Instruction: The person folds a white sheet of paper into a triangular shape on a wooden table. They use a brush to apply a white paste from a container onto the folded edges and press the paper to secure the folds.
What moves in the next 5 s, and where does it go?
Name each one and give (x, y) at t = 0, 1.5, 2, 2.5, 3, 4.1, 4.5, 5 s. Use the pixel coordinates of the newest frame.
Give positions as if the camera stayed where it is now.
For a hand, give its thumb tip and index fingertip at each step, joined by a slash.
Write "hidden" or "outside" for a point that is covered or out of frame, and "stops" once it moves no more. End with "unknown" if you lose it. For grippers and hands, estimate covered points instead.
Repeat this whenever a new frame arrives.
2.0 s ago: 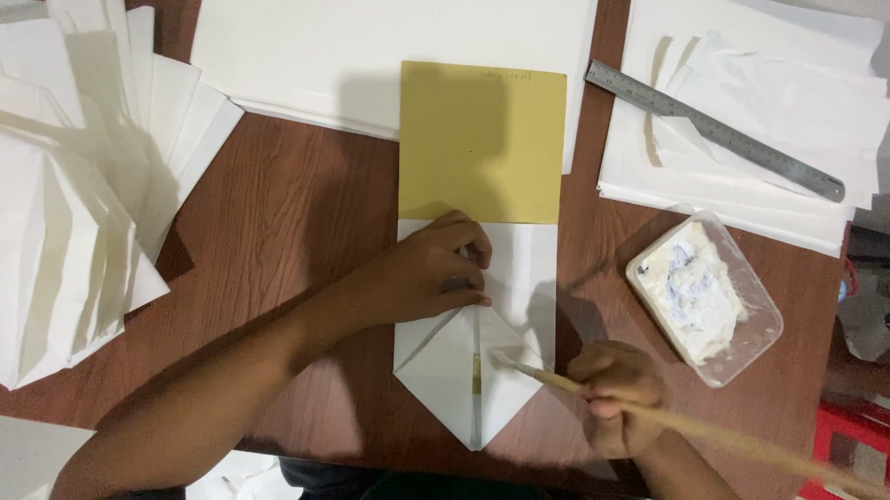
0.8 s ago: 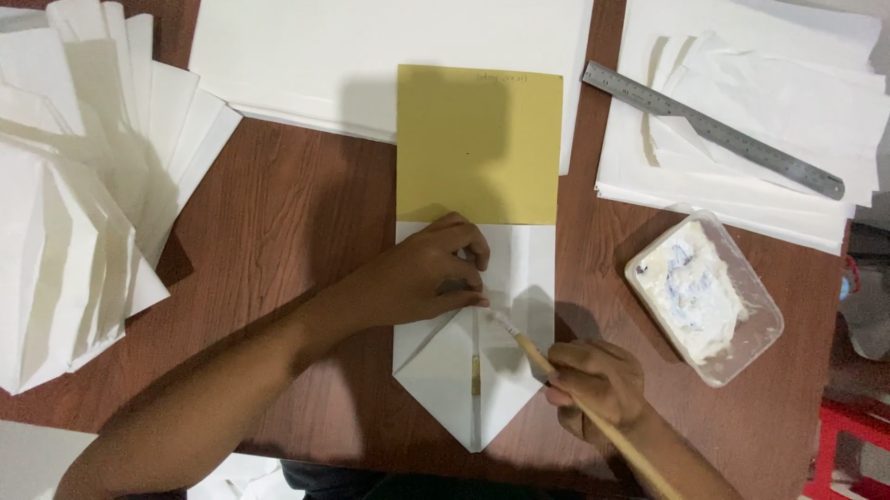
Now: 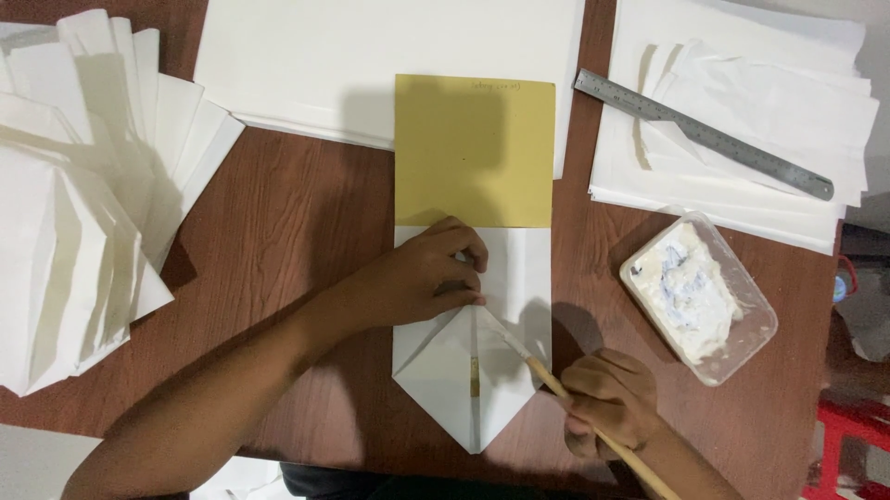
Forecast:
wooden-handled paste brush: (584, 412) (553, 417) (557, 423) (556, 426) (561, 427) (607, 432) (688, 411) (732, 421)
left hand: (487, 302)/(470, 302) (487, 303)/(471, 305) (488, 303)/(471, 301) (486, 302)/(471, 302) (485, 304)/(470, 305) (473, 255)/(469, 277) (518, 365)/(547, 355) (679, 351)/(717, 363)
right hand: (570, 419)/(574, 408) (530, 393)/(543, 408) (552, 429)/(548, 420) (540, 404)/(533, 403) (560, 406)/(542, 407) (574, 421)/(571, 424) (639, 390)/(654, 363) (752, 453)/(738, 403)

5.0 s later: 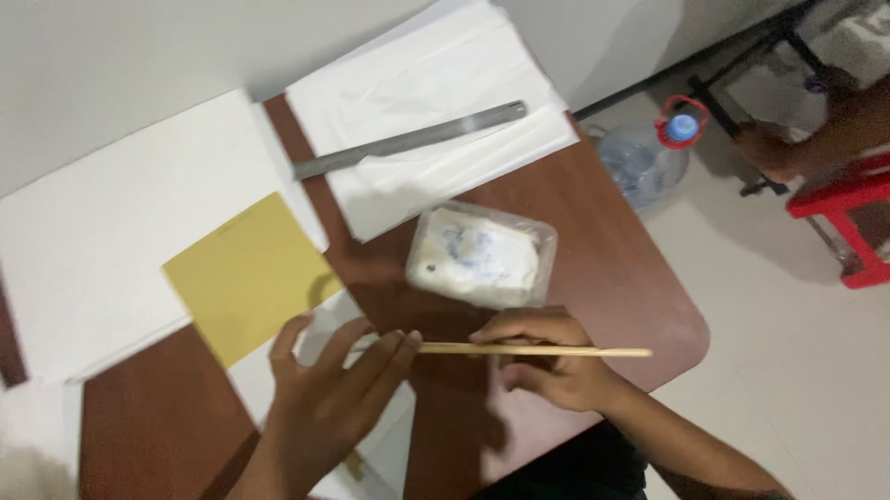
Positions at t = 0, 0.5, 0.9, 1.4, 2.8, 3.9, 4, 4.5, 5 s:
wooden-handled paste brush: (501, 350) (510, 265) (492, 264) (500, 253) stops
left hand: (383, 345)/(410, 335) (422, 248)/(446, 238) (393, 263)/(388, 245) (295, 461)/(281, 444) (297, 443)/(293, 445) (316, 433)/(298, 442) (316, 434)/(296, 442) (311, 445)/(300, 442) (297, 429)/(297, 428)
right hand: (500, 372)/(483, 338) (587, 272)/(589, 267) (586, 274)/(584, 272) (476, 397)/(456, 393) (312, 402)/(332, 411) (330, 422)/(348, 401) (334, 424)/(348, 401) (340, 445)/(330, 414) (336, 399)/(333, 396)

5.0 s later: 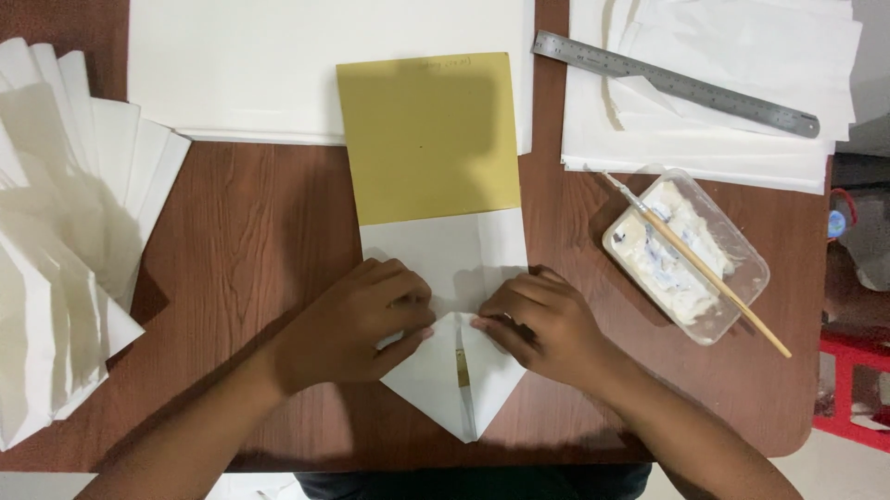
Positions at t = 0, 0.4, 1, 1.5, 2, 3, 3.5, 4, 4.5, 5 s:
folded white paper with yellow card insert: (446, 261) (449, 261) (451, 260) (447, 258) (448, 256) (447, 261) (447, 261) (448, 262) (446, 263) (452, 293)
left hand: (433, 329)/(430, 326) (468, 306)/(465, 306) (457, 298)/(455, 299) (423, 338)/(414, 335) (432, 342)/(417, 339) (446, 351)/(429, 348) (443, 347)/(425, 350) (454, 354)/(438, 344) (417, 334)/(413, 333) (413, 355)/(412, 348)
right hand: (478, 318)/(478, 314) (475, 315)/(476, 311) (495, 326)/(501, 323) (495, 323)/(499, 322) (491, 330)/(499, 338) (458, 349)/(491, 324) (484, 325)/(489, 313) (458, 376)/(484, 312) (463, 373)/(484, 320) (501, 376)/(497, 343)

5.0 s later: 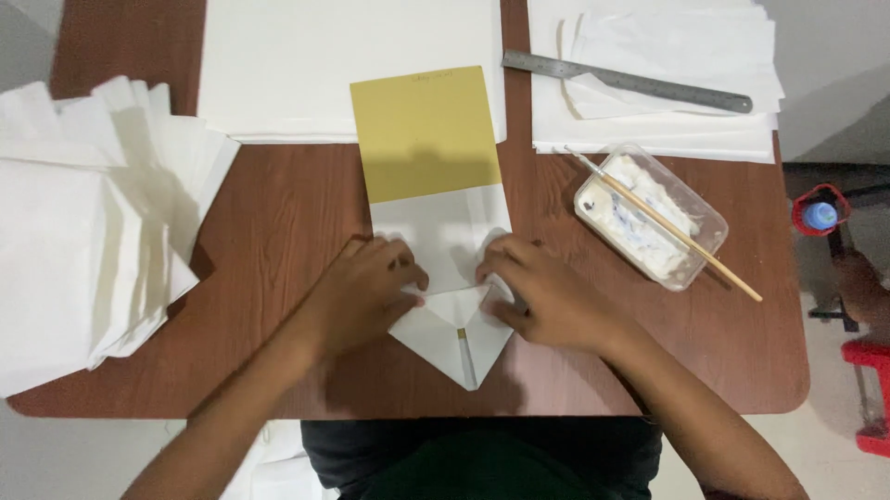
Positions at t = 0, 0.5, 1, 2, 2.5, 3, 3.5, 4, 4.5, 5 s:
folded white paper with yellow card insert: (444, 237) (451, 267) (456, 281) (465, 252) (468, 251) (467, 255) (466, 252) (468, 259) (470, 256) (465, 251)
left hand: (415, 298)/(414, 293) (456, 427)/(442, 375) (451, 427)/(441, 391) (451, 377)/(468, 371) (476, 391)/(476, 395) (497, 411)/(492, 400) (498, 401)/(494, 400) (476, 401)/(471, 391) (468, 387)/(469, 384) (464, 382)/(453, 383)
right hand: (489, 308)/(484, 281) (491, 434)/(488, 375) (481, 432)/(479, 415) (508, 386)/(499, 371) (506, 392)/(510, 376) (501, 397)/(509, 398) (498, 398)/(501, 395) (510, 387)/(504, 385) (505, 390)/(509, 393) (509, 375)/(513, 369)

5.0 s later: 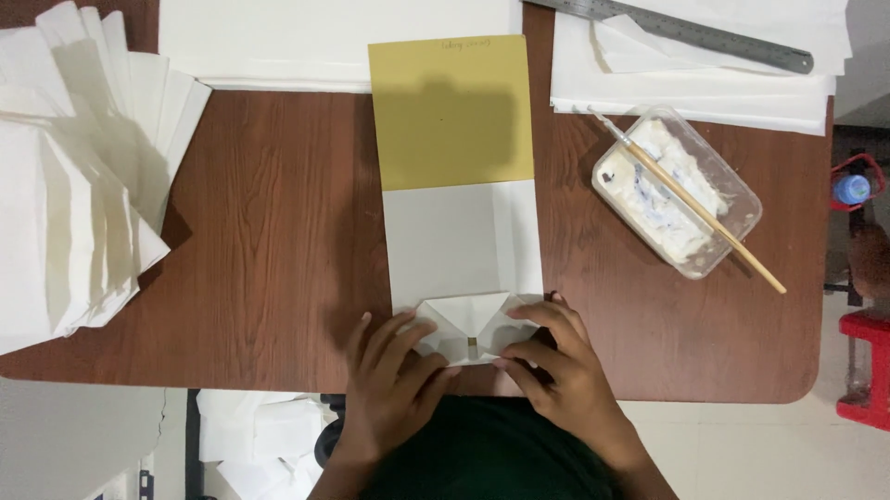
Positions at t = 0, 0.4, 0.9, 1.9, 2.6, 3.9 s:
folded white paper with yellow card insert: (460, 224) (460, 224) (459, 224) (458, 222) (456, 227) (403, 205)
left hand: (452, 365)/(440, 365) (451, 356)/(438, 351) (436, 350)/(462, 328) (449, 360)/(452, 335) (445, 354)/(459, 319) (404, 288)/(348, 221)
right hand: (500, 360)/(505, 355) (491, 346)/(501, 340) (492, 344)/(499, 335) (486, 347)/(509, 301) (477, 347)/(505, 307) (505, 263)/(509, 251)

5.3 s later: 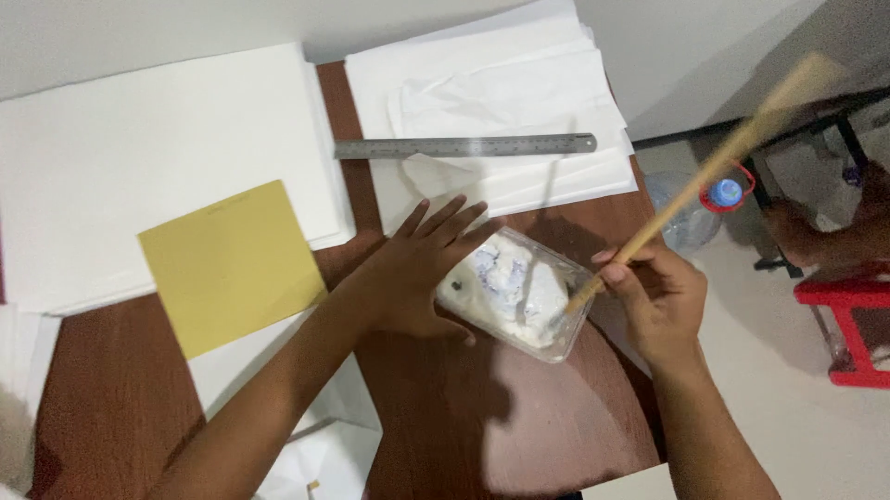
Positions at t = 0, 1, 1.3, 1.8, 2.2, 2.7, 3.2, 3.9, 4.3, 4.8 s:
wooden-handled paste brush: (674, 206) (660, 386) (677, 360) (678, 360) (678, 382) (667, 386) (655, 401) (711, 275) (615, 317) (519, 496)
clear plastic tub of white paste: (515, 292) (471, 337) (472, 338) (472, 336) (473, 336) (471, 336) (467, 336) (491, 302) (482, 311) (482, 311)
left hand: (471, 352)/(497, 219) (443, 406)/(458, 276) (443, 411)/(457, 276) (445, 410)/(457, 276) (443, 411)/(457, 275) (443, 414)/(457, 273) (441, 414)/(456, 274) (485, 389)/(466, 254) (269, 451)/(288, 434) outside/(275, 489)
right hand: (608, 265)/(607, 268) (571, 327)/(570, 329) (578, 325)/(573, 332) (586, 323)/(583, 336) (582, 330)/(581, 341) (575, 322)/(576, 334) (556, 333)/(561, 335) (630, 287)/(613, 293) (578, 343)/(573, 337) outside

